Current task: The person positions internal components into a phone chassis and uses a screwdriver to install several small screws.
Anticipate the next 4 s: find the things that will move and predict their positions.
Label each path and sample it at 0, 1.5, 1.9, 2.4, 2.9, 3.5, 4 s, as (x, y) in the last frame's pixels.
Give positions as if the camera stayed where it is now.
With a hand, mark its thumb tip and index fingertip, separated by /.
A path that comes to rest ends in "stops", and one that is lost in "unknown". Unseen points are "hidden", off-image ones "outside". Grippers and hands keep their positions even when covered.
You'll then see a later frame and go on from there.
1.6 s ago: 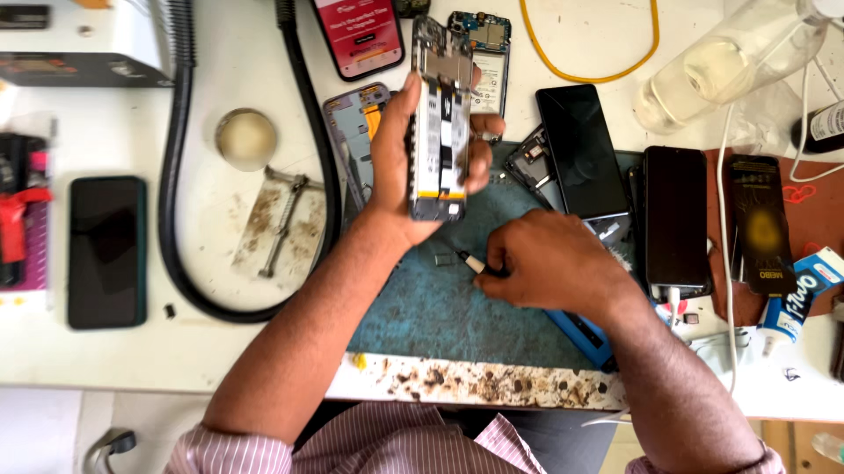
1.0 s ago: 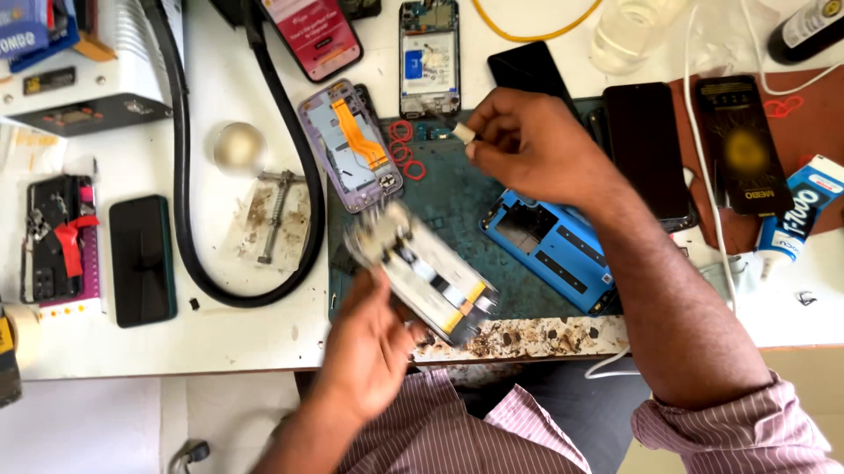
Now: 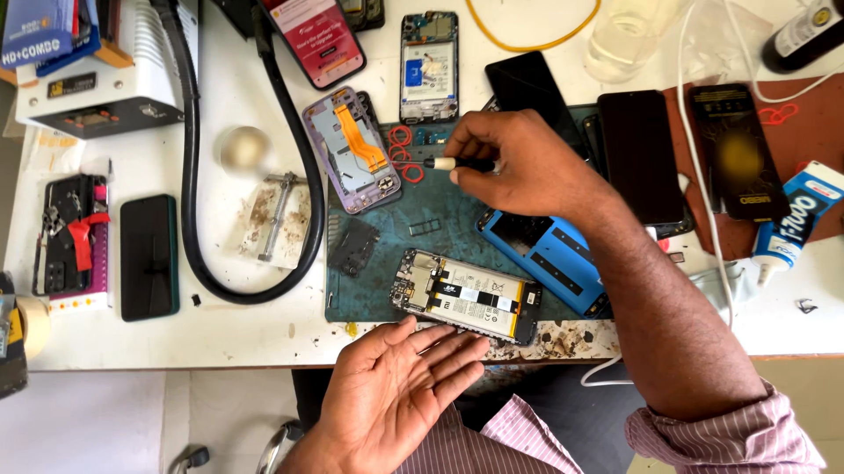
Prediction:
black and cream precision screwdriver: (464, 163) (449, 196) (442, 205) (434, 209) (433, 211) (427, 227) (426, 229)
black motherboard cover plate: (353, 248) (353, 238) (366, 267) (367, 270) (366, 268) (369, 271) (378, 261)
left hand: (403, 316)/(462, 326) (374, 244)/(375, 231) (389, 263)/(385, 250) (392, 273)/(386, 258) (392, 280)/(387, 260) (396, 280)/(393, 259) (404, 286)/(391, 279)
right hand: (457, 178)/(456, 160) (412, 239)/(405, 217) (416, 251)/(416, 237) (414, 258)/(409, 240) (414, 262)/(408, 242) (414, 265)/(410, 235) (417, 257)/(416, 228)

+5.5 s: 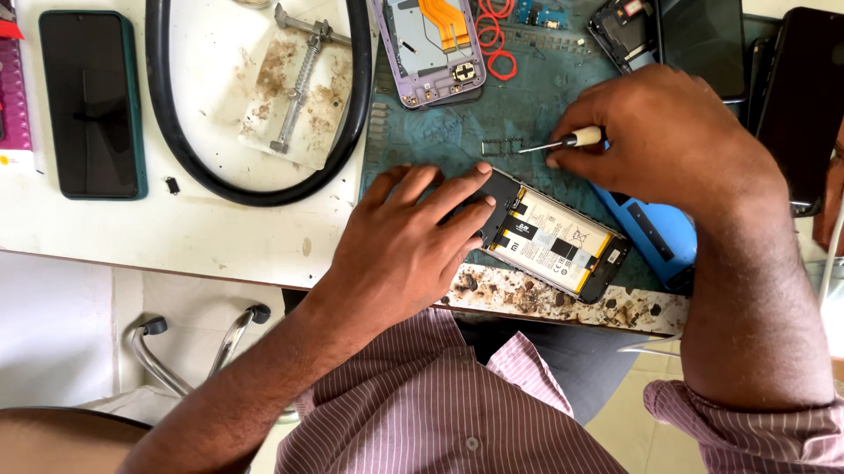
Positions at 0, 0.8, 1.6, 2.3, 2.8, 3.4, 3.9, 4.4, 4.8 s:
open phone chassis with battery: (542, 233) (538, 226) (537, 222) (511, 230) (534, 203) (508, 212) (483, 204) (490, 202) (489, 203)
black and cream precision screwdriver: (593, 136) (594, 121) (663, 37) (694, 65) (684, 77) (674, 89) (669, 75) (650, 85) (654, 83)
black motherboard cover plate: (488, 204) (494, 188) (500, 182) (554, 204) (579, 182) (559, 200) (542, 197) (549, 193) (549, 194)
left hand: (476, 247)/(481, 204) (479, 234)/(498, 168) (620, 327)/(617, 240) (491, 305)/(473, 304) (517, 194)/(514, 178) (539, 243)/(549, 147) (537, 192)/(522, 150) (540, 192)/(519, 153) (541, 193)/(516, 154)
right hand: (562, 161)/(565, 139) (557, 144)/(562, 118) (657, 64)/(681, 53) (714, 44)/(703, 45) unknown

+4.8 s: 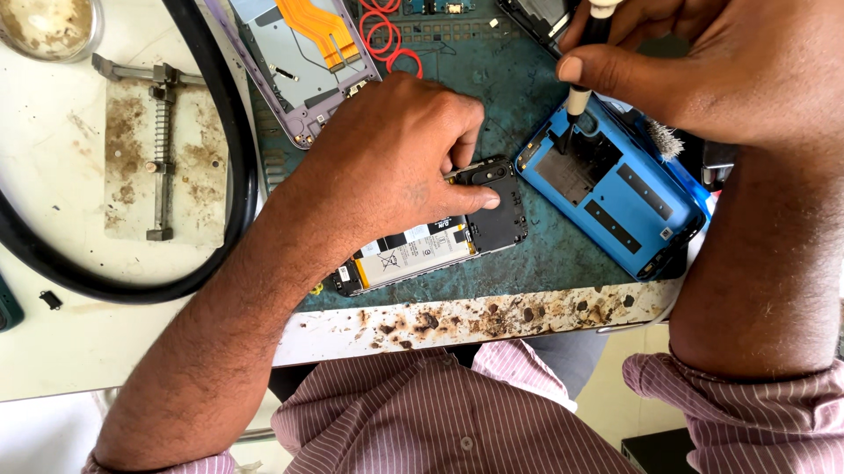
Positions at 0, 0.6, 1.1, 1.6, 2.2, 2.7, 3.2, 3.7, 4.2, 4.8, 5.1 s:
black and cream precision screwdriver: (588, 55) (590, 55) (601, 49) (607, 44) (607, 44) (614, 43) (615, 45) (626, 43) (615, 32) (667, 104) (619, 142)
black motherboard cover plate: (492, 207) (493, 207) (493, 208) (492, 208) (493, 208) (500, 208) (509, 206) (519, 203) (503, 203) (490, 213) (489, 209)
left hand: (483, 206)/(444, 168) (484, 205)/(447, 167) (484, 205)/(445, 168) (482, 204)/(444, 168) (481, 205)/(442, 169) (512, 246)/(497, 140) (488, 214)/(477, 205) (506, 205)/(481, 206) (496, 220)/(492, 173) (486, 223)/(478, 171) (486, 219)/(474, 168)
right hand: (578, 61)/(594, 46) (585, 65)/(595, 47) (597, 55)/(621, 65) (604, 43)/(614, 48) (607, 46)/(609, 47) (596, 48)/(604, 38) (611, 48)/(616, 47) (610, 49)/(623, 35) (617, 41)/(627, 35) (626, 122)/(626, 82) (578, 138)/(582, 123)

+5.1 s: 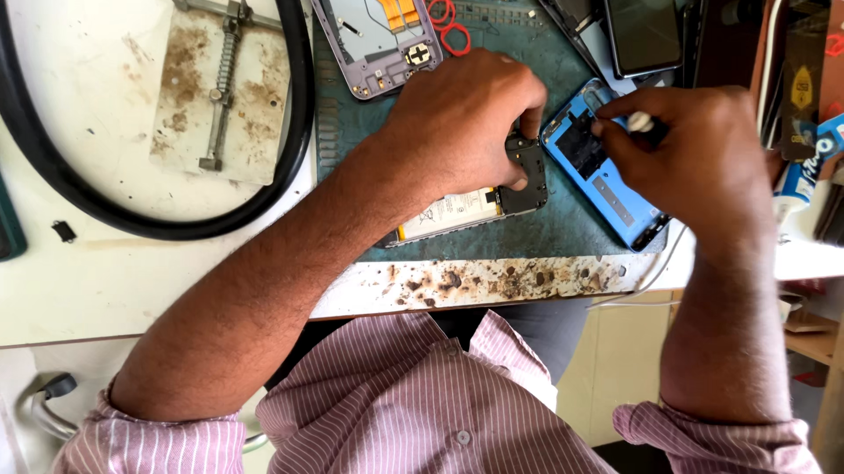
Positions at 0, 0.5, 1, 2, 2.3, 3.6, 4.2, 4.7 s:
black and cream precision screwdriver: (640, 129) (621, 140) (599, 132) (653, 39) (659, 92) (614, 114) (612, 122) (616, 113)
left hand: (516, 187)/(516, 135) (520, 190)/(510, 113) (519, 191)/(511, 106) (519, 190)/(506, 112) (515, 198)/(495, 131) stops
right hand: (605, 123)/(609, 111) (600, 139)/(603, 124) (561, 140)/(560, 132) (655, 46)/(651, 14) (651, 81)/(650, 66) (596, 141)/(699, 84) (599, 144)/(691, 103) (604, 120)/(701, 78)

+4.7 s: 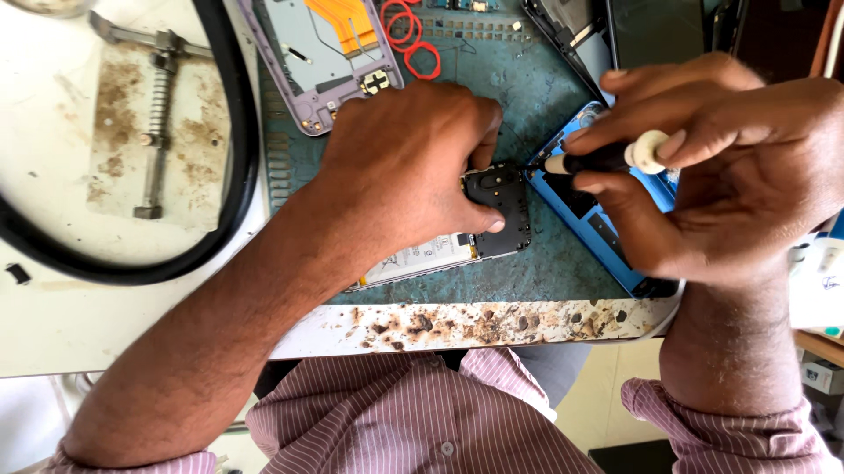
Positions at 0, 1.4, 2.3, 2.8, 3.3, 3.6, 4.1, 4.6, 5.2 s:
black and cream precision screwdriver: (593, 161) (597, 191) (580, 225) (589, 194) (555, 234) (550, 235) (559, 235) (536, 234) (554, 223)
right hand: (582, 163)/(695, 128) (563, 191)/(565, 176) (560, 231)/(549, 181) (591, 191)/(660, 188) (544, 237)/(646, 232) (561, 227)/(624, 233) (543, 239)/(647, 241) (505, 239)/(616, 242) (528, 226)/(628, 212)

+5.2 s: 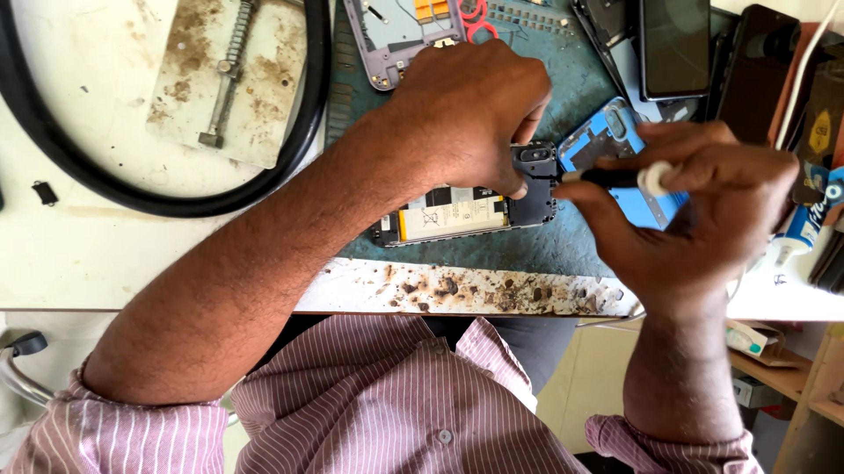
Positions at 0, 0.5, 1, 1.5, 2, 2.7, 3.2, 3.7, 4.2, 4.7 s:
black and cream precision screwdriver: (604, 178) (727, 138) (650, 195) (610, 230) (594, 226) (578, 221) (662, 190) (642, 199) (623, 221) (622, 217)
left hand: (506, 196)/(504, 140) (512, 200)/(504, 131) (520, 209)/(510, 118) (517, 203)/(510, 127) (517, 203)/(509, 126) (517, 206)/(511, 120) (518, 205)/(509, 125) stops
right hand: (573, 185)/(682, 161) (695, 146)/(740, 100) (605, 184)/(615, 178) (586, 225)/(585, 216) (571, 214)/(568, 204) (564, 217)/(555, 195) (654, 186)/(738, 164) (637, 194)/(723, 193) (618, 219)/(712, 216) (598, 212)/(701, 212)

